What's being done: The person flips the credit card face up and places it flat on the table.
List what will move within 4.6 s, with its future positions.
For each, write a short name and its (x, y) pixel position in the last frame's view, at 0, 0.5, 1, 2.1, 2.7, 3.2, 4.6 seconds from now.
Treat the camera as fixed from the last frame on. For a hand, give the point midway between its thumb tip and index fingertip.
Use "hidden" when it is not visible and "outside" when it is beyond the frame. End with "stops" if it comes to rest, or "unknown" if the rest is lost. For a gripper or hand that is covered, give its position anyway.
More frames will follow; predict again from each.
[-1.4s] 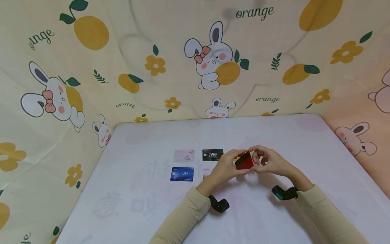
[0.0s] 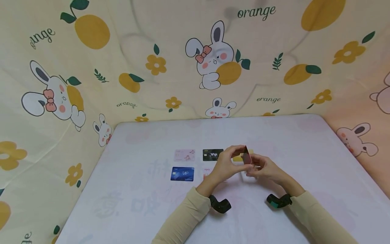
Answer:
red VIP credit card: (247, 157) (247, 157) (246, 157) (248, 167) (247, 169) (247, 170) (246, 172)
left hand: (252, 156) (252, 156) (252, 155) (244, 166) (242, 169) (241, 171) (240, 173)
right hand: (248, 166) (249, 166) (249, 166) (259, 170) stops

